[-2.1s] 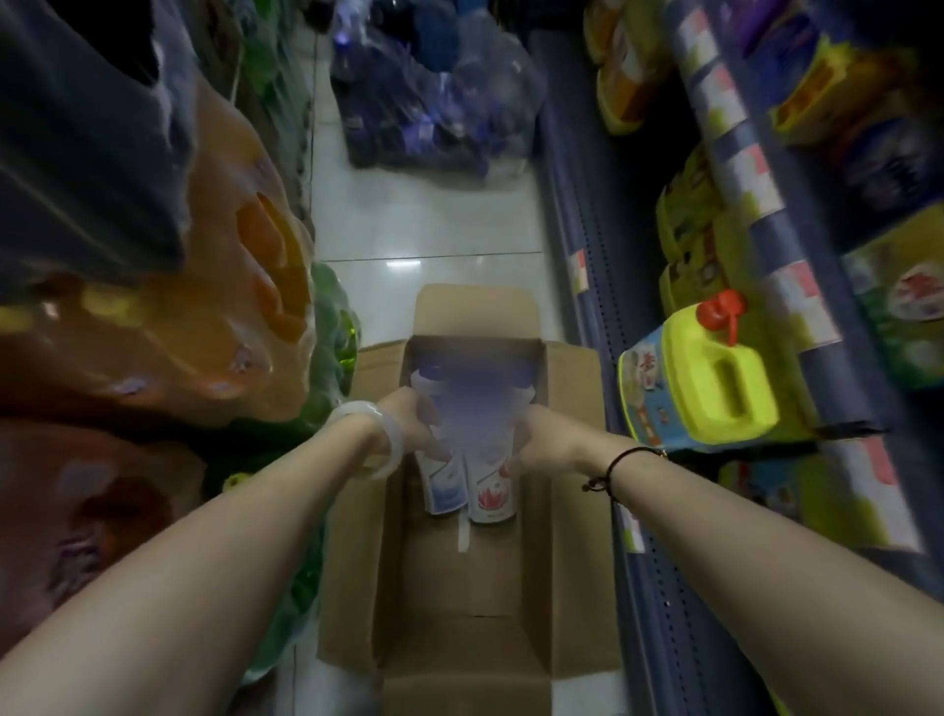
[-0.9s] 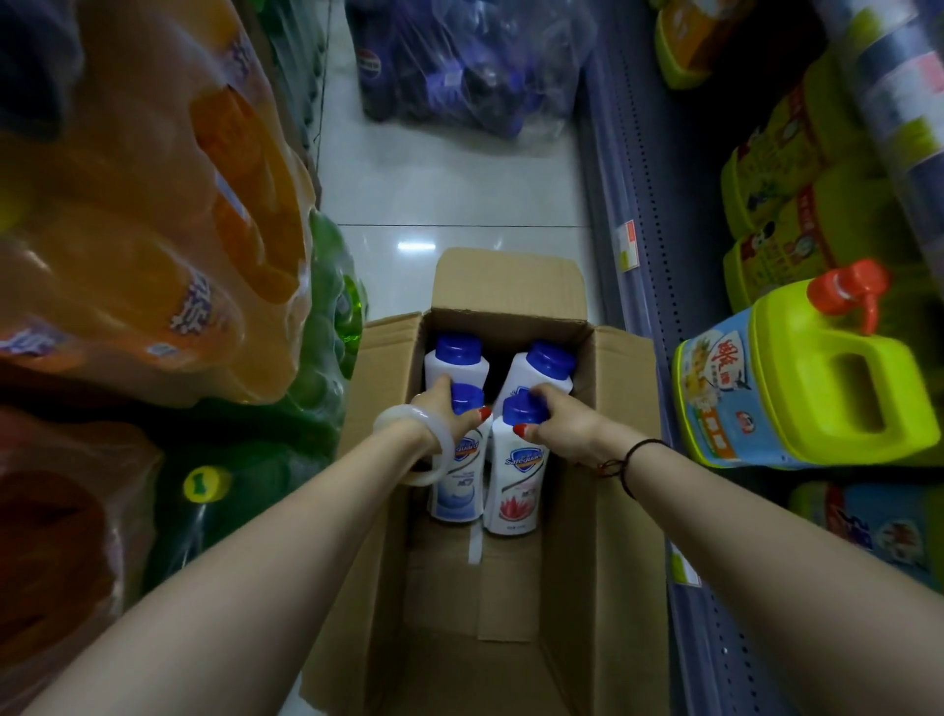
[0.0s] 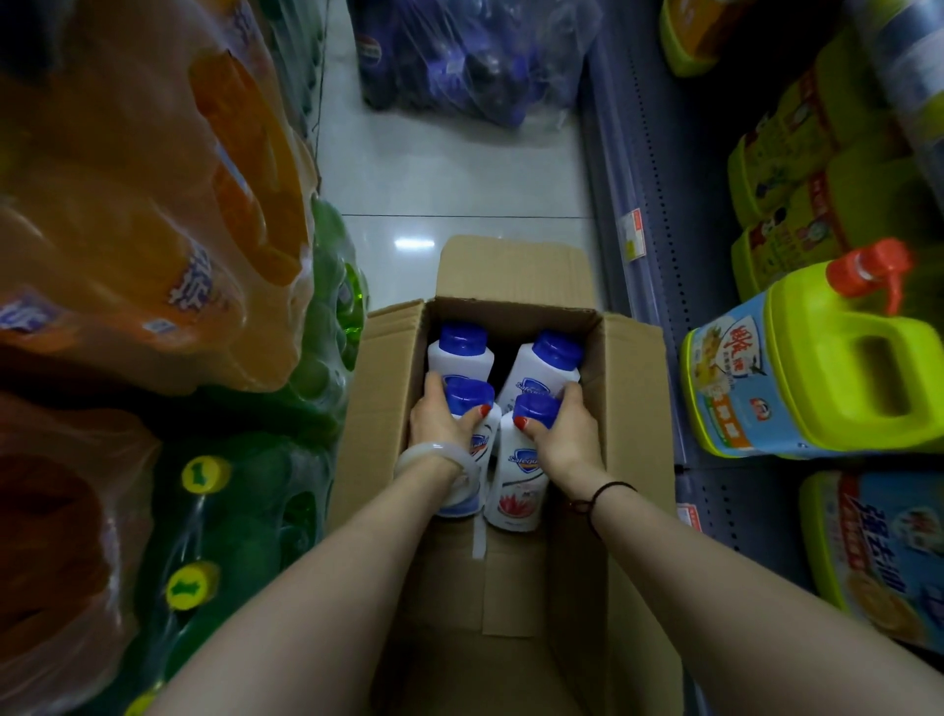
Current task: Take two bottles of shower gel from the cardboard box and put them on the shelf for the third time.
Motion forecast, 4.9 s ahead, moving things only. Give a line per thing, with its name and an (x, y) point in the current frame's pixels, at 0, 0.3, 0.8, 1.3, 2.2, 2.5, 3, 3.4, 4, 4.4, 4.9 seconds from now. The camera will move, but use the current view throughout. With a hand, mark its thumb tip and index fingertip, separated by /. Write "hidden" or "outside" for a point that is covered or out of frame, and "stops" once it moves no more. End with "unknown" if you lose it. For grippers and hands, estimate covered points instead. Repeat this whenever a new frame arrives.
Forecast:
white Safeguard shower gel bottle with blue water design: (469, 449) (468, 453) (468, 461) (489, 380) hidden hidden hidden hidden hidden hidden hidden
white Safeguard shower gel bottle with red aloe design: (522, 462) (521, 468) (526, 488) (655, 463) hidden hidden hidden hidden hidden hidden hidden
left hand: (484, 405)/(454, 386) (484, 424)/(462, 395) (485, 446)/(466, 415) (532, 330)/(487, 260) unknown
right hand: (524, 415)/(551, 394) (520, 429)/(540, 404) (525, 464)/(548, 440) (634, 363)/(702, 295) unknown

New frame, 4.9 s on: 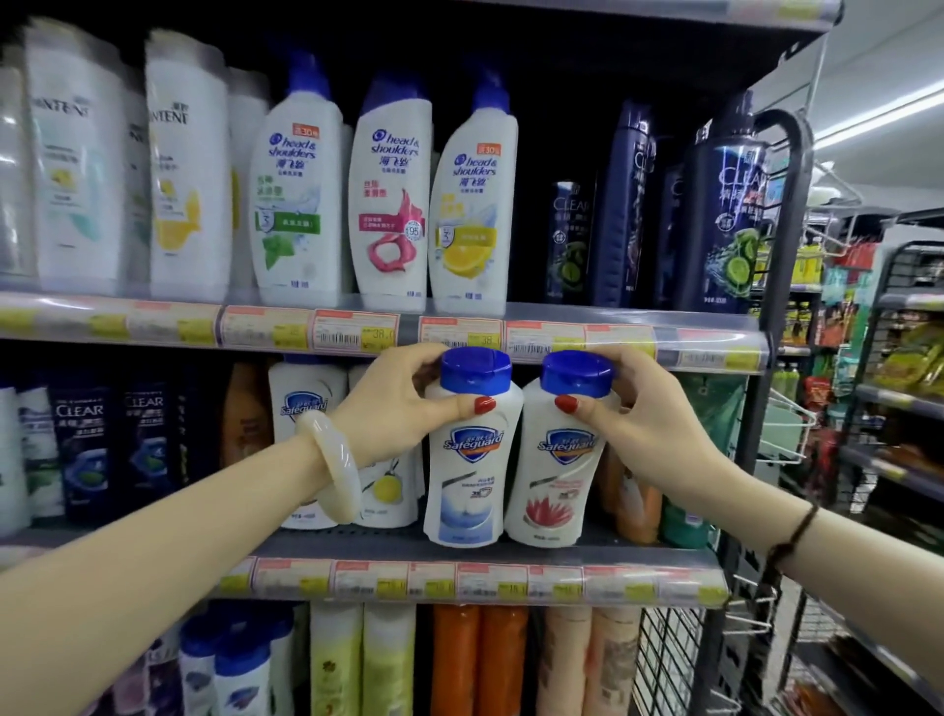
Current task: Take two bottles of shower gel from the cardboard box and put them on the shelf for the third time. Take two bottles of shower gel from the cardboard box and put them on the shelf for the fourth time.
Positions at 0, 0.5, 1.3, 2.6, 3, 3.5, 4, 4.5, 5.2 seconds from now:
white Safeguard shower gel bottle with blue water design: (472, 449) (477, 450) (491, 465) (488, 451) (487, 445) (487, 430) (487, 427) (487, 427) hidden
white Safeguard shower gel bottle with red aloe design: (561, 452) (566, 456) (582, 464) (558, 451) (555, 445) (546, 429) (545, 433) (517, 436) hidden
left hand: (491, 402)/(491, 359) (491, 414)/(488, 367) (500, 456)/(499, 424) (494, 443)/(493, 414) (494, 472)/(475, 430) (494, 452)/(480, 424) (465, 501)/(458, 479) (160, 563)/(182, 530) outside
right hand: (559, 394)/(572, 349) (565, 412)/(585, 363) (576, 454)/(582, 422) (552, 446)/(560, 414) (547, 474)/(556, 433) (538, 457)/(549, 426) (542, 498)/(549, 486) (239, 547)/(245, 521) outside

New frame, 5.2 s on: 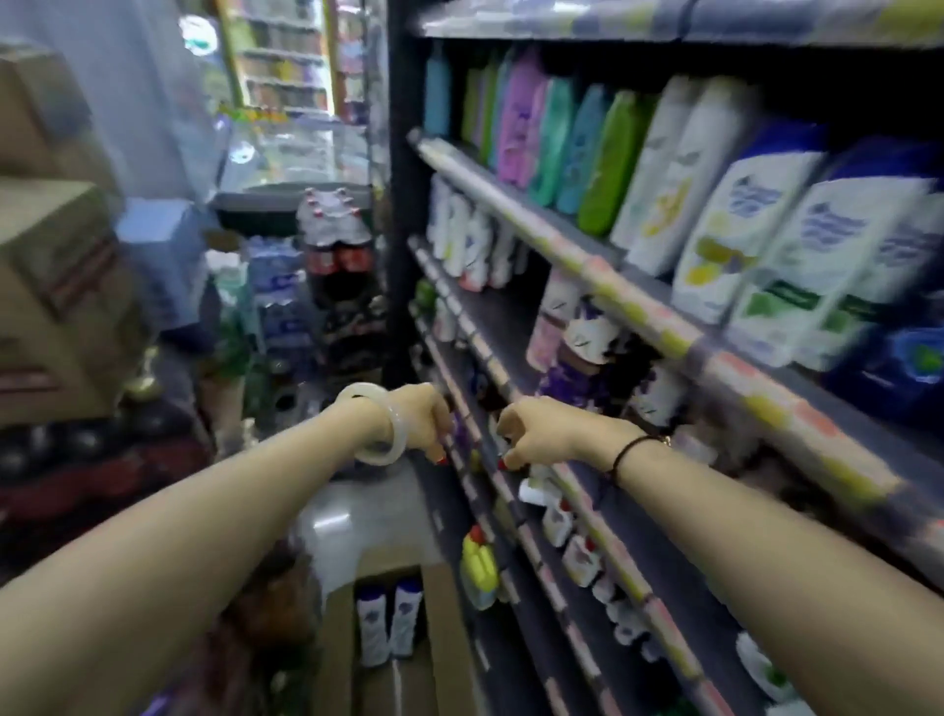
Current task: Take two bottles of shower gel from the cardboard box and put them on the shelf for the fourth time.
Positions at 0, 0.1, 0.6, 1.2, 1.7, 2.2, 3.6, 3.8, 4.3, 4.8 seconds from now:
white Safeguard shower gel bottle with swirl design: (372, 624) (372, 624) (372, 624) (372, 624) (372, 620) (376, 622) (378, 627) (376, 625) (372, 601) (365, 520)
white Safeguard shower gel bottle with swirl design: (404, 617) (404, 617) (404, 617) (404, 617) (400, 613) (400, 617) (400, 618) (398, 617) (397, 591) (397, 507)
left hand: (442, 461)/(442, 441) (421, 474)/(418, 453) (368, 547)/(369, 525) (371, 607)/(366, 591) (375, 598)/(363, 586) (379, 594)/(366, 595) (381, 607)/(371, 596) (379, 606)/(370, 595) (376, 585)/(366, 571) (371, 504)/(360, 489)
right hand: (502, 463)/(506, 439) (469, 471)/(471, 448) (405, 537)/(407, 515) (403, 602)/(404, 585) (398, 601)/(406, 587) (401, 594)/(407, 584) (396, 597)/(403, 588) (395, 598)/(399, 591) (394, 575)/(399, 567) (390, 489)/(397, 484)

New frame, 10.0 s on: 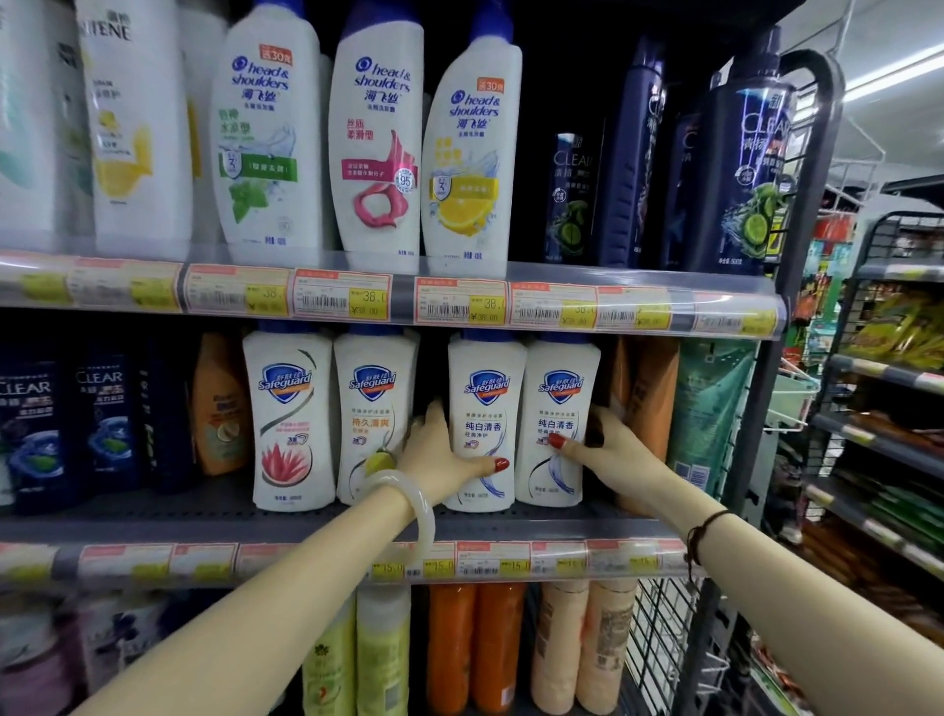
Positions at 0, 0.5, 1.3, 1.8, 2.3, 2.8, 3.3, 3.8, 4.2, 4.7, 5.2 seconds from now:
left hand: (501, 462)/(456, 405) (500, 450)/(473, 390) (497, 452)/(469, 396) (484, 451)/(439, 390) (506, 451)/(478, 406) (500, 451)/(477, 404) (500, 454)/(481, 407) (484, 472)/(467, 420) (373, 481)/(382, 442) (250, 471)/(244, 443) (284, 461)/(299, 409)
right hand: (551, 441)/(566, 409) (551, 441)/(549, 406) (556, 437)/(549, 422) (550, 439)/(556, 425) (536, 442)/(527, 416) (533, 444)/(517, 421) (528, 442)/(520, 419) (544, 463)/(556, 458) (462, 492)/(491, 451) (357, 478)/(404, 441) (362, 474)/(377, 431)

